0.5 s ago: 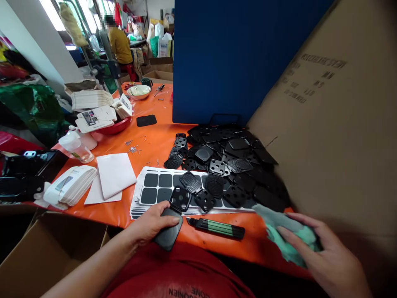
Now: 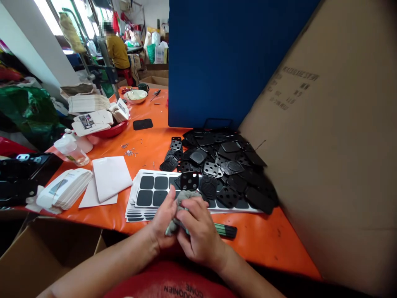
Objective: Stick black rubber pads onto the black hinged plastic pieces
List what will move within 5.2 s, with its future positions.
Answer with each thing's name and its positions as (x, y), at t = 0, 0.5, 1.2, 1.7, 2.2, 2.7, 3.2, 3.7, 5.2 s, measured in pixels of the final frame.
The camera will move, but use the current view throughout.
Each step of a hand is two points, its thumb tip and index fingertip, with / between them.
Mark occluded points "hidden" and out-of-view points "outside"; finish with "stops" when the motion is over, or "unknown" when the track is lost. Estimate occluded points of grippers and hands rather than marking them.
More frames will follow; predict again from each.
green cloth: (185, 207) (184, 199) (263, 216) (270, 220) stops
black hinged plastic piece: (188, 189) (182, 197) (178, 184) (213, 221) (204, 197) (199, 193) (197, 197) stops
left hand: (175, 183)/(194, 190) (172, 189)/(192, 191) (186, 193)/(183, 188) (206, 229)/(213, 233) (200, 213)/(198, 208) (195, 199)/(191, 203) (192, 202)/(189, 206) stops
right hand: (185, 221)/(179, 216) (189, 207)/(184, 204) (257, 223)/(255, 217) (221, 209)/(214, 221) (215, 184)/(211, 189) (206, 183)/(204, 186) (205, 184)/(204, 188) (206, 185)/(205, 190) (207, 191)/(204, 195)

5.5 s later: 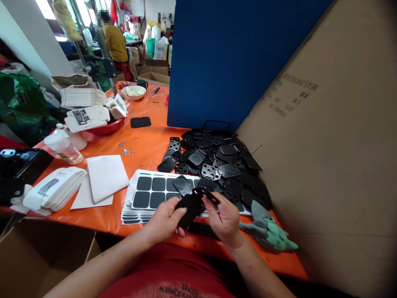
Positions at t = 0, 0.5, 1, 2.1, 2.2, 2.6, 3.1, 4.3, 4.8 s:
white backing sheet: (104, 180) (104, 180) (104, 180) (104, 180) (104, 180) (104, 180) (104, 180) (162, 203) (156, 186)
left hand: (190, 207)/(185, 212) (190, 210)/(185, 214) (189, 211)/(186, 215) (178, 208)/(180, 196) (178, 209)/(180, 197) (179, 210)/(181, 198) (170, 216)/(169, 198) (155, 204)/(159, 209) unknown
right hand: (205, 199)/(201, 198) (204, 200)/(200, 199) (204, 195)/(202, 199) (232, 167)/(229, 159) (232, 170)/(227, 159) (187, 208)/(184, 192) (219, 173)/(223, 162) unknown

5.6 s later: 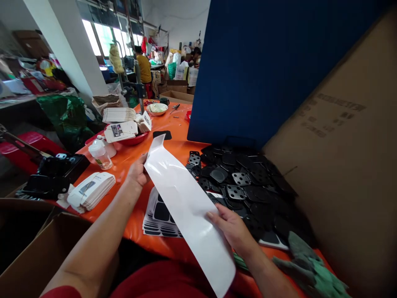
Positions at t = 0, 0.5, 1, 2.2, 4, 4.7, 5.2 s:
white backing sheet: (188, 211) (192, 198) (159, 191) (164, 201) hidden hidden hidden
black rubber pad: hidden (162, 142) (200, 198) (197, 210) (252, 203) (279, 198) (250, 196)
black rubber pad: hidden (155, 159) (186, 214) (199, 234) (270, 278) (250, 213) (262, 257)
left hand: (150, 154)/(152, 154) (146, 153)/(143, 155) (187, 199)/(181, 206) (181, 198)/(175, 206) unknown
right hand: (206, 212)/(202, 210) (212, 192)/(210, 190) (200, 217)/(193, 206) (215, 237)/(207, 238) (273, 239)/(262, 217) (284, 238)/(282, 210) (268, 229)/(260, 208)

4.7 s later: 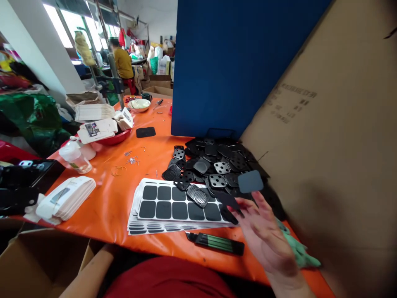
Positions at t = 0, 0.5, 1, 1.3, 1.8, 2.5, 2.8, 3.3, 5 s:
black hinged plastic piece: (191, 190) (191, 190) (185, 188) (179, 188) (174, 214) (176, 225) (176, 225) (176, 225) (135, 202)
black rubber pad: (251, 182) (226, 184) (223, 213) (216, 204) (204, 228) (182, 240) (181, 240) (180, 239) (138, 215)
black rubber pad: (227, 199) (237, 239) (253, 269) (237, 261) (233, 277) (210, 279) (207, 276) (205, 274) (210, 243)
right hand: (255, 218)/(254, 193) (242, 212)/(235, 193) (239, 230)/(235, 220) (230, 228)/(226, 213) (214, 227)/(215, 231) (189, 233)/(193, 240) (187, 232)/(189, 237) (186, 231)/(189, 238) (203, 208)/(199, 205)

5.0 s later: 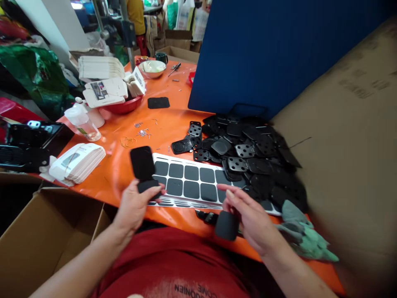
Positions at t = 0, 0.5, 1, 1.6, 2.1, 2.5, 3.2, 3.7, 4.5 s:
black hinged plastic piece: hidden (247, 193) (233, 187) (231, 204) (233, 183) (189, 199) stops
black rubber pad: (227, 226) hidden hidden (260, 210) (272, 214) (207, 216) (198, 214) stops
right hand: (225, 190)/(216, 186) (257, 198)/(248, 178) (241, 191)/(233, 179) (260, 189)/(252, 176) (295, 216)/(306, 207) (216, 210)/(221, 208) (207, 208)/(215, 209) stops

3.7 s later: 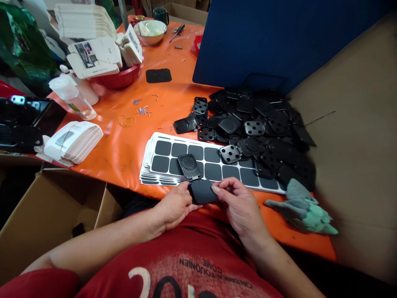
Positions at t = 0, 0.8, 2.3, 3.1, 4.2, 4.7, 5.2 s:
black hinged plastic piece: (194, 179) (194, 179) (192, 174) (186, 165) (186, 172) (149, 171) (61, 227)
black rubber pad: (203, 192) (201, 192) (197, 187) (193, 179) (192, 183) (146, 189) hidden
left hand: (199, 205)/(202, 185) (199, 204)/(203, 184) (200, 194)/(199, 182) (194, 182)/(191, 170) (185, 177)/(190, 172) (153, 183)/(149, 188) unknown
right hand: (213, 186)/(221, 187) (211, 186)/(219, 188) (210, 185)/(208, 186) (215, 177)/(215, 180) (208, 183)/(201, 180) (220, 173)/(216, 167) (229, 169)/(225, 165)

